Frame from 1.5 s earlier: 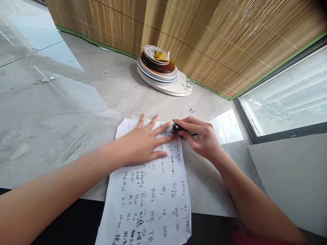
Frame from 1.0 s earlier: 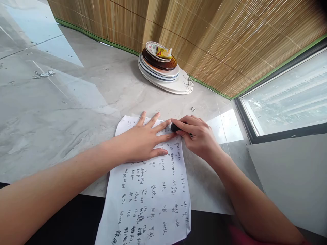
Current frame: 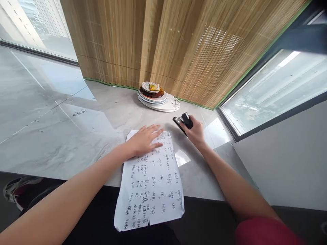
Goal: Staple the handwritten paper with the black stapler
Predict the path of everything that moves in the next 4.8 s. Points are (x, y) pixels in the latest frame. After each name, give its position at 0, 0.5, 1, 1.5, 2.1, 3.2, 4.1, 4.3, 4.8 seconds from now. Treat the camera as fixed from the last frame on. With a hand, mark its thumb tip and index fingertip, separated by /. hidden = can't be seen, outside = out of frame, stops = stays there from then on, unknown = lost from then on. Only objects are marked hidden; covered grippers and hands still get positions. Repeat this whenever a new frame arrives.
black stapler with orange button: (184, 122) (147, 154) (155, 150) stops
handwritten white paper: (151, 176) (151, 176) (151, 176) (151, 176) (118, 171) (153, 167) stops
left hand: (160, 142)/(164, 131) (137, 119)/(141, 120) (139, 114)/(141, 119) (134, 107)/(136, 118) (98, 87)/(111, 101) (146, 133)/(151, 129) (149, 137)/(154, 134) stops
right hand: (181, 122)/(183, 120) (149, 156)/(151, 156) (196, 126)/(190, 127) (170, 127)/(176, 121) (111, 120)/(121, 111) (171, 133)/(164, 130) (172, 130)/(166, 133) (166, 136)/(160, 133) (164, 138)/(159, 133)

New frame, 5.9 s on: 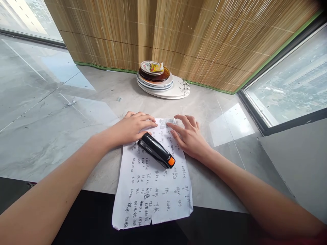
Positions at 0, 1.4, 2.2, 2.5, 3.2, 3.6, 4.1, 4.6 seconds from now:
black stapler with orange button: (157, 150) (157, 150) (157, 150) (157, 150) (157, 143) (157, 145) (158, 144) (177, 127)
left hand: (151, 132)/(157, 128) (151, 131)/(157, 128) (150, 131)/(158, 127) (151, 131)/(158, 127) (153, 130)/(160, 127) (154, 129)/(160, 126) (153, 130)/(160, 127) (149, 111)/(158, 113)
right hand: (172, 131)/(167, 127) (183, 125)/(176, 121) (171, 132)/(162, 122) (172, 134)/(168, 131) (167, 151)/(165, 144) (177, 143)/(179, 154) (165, 148)/(164, 137) (187, 135)/(181, 132)

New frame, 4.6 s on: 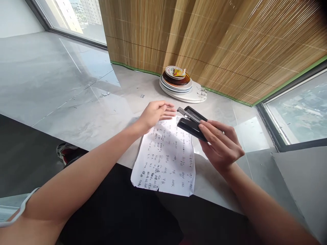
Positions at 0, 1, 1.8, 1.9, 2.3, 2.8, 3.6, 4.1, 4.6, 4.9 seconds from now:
black stapler with orange button: (194, 123) (177, 140) (175, 140) (175, 140) (175, 140) (175, 140) (175, 140) (179, 135) (183, 133) (183, 133)
dark gray staple strip pieces: hidden (169, 109) (182, 125) (182, 127) (185, 127) (210, 113) (208, 117) stops
left hand: (169, 108)/(177, 111) (171, 108)/(171, 106) (188, 129)/(182, 125) (188, 129)/(182, 126) (178, 113)/(177, 118) (146, 104)/(146, 94) (143, 104)/(147, 104) (152, 102)/(154, 103) (162, 111)/(167, 113) (168, 114)/(170, 114)
right hand: (201, 133)/(198, 127) (181, 144)/(180, 136) (187, 142)/(180, 133) (187, 142)/(180, 135) (193, 137)/(186, 130) (210, 123)/(207, 116) (193, 133)/(188, 126) (179, 140)/(178, 132) (183, 137)/(183, 130) (183, 137)/(183, 130)

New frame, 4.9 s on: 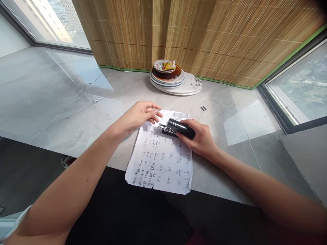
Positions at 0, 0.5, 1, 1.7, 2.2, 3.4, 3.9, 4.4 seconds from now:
short silver staple strip: hidden (156, 108) (155, 106) (159, 109) (155, 115) (161, 126) (162, 126) (166, 123)
left hand: (160, 112)/(163, 111) (163, 111)/(161, 109) (163, 108)/(157, 117) (162, 111)/(163, 117) (162, 111)/(166, 117) (162, 129)/(170, 129) (163, 129)/(167, 127) (165, 123)/(169, 124)

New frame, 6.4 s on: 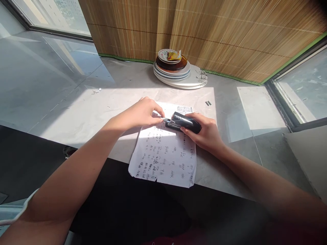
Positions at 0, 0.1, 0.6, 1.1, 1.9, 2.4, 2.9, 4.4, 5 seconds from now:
black stapler with orange button: (184, 123) (184, 123) (185, 123) (185, 123) (185, 123) (209, 106) (204, 112) (190, 116) (187, 118)
handwritten white paper: (164, 146) (164, 146) (164, 146) (164, 146) (164, 146) (155, 145) hidden (164, 164) (164, 164)
left hand: (164, 123)/(165, 121) (162, 123)/(163, 121) (163, 122)/(164, 121) (167, 122)/(170, 122) (172, 121)/(172, 124) (170, 122)/(171, 121) unknown
right hand: (183, 128)/(182, 120) (184, 128)/(182, 120) (184, 127)/(182, 120) (184, 127)/(182, 119) (182, 128)/(180, 119) (205, 109)/(206, 105) (200, 116)/(200, 109) (192, 118)/(182, 112) (190, 120)/(178, 114)

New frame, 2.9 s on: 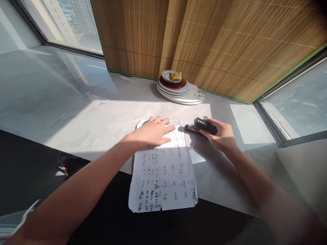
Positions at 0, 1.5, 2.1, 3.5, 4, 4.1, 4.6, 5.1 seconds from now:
black stapler with orange button: (203, 127) (191, 130) (188, 131) (197, 119) (163, 133) (176, 133) (205, 143) (205, 143)
right hand: (199, 130)/(199, 124) (192, 131)/(183, 126) (191, 134)/(180, 127) (198, 123)/(198, 119) (164, 142)/(165, 136) (175, 142)/(177, 136) (219, 129)/(212, 127) (194, 128)/(197, 120)

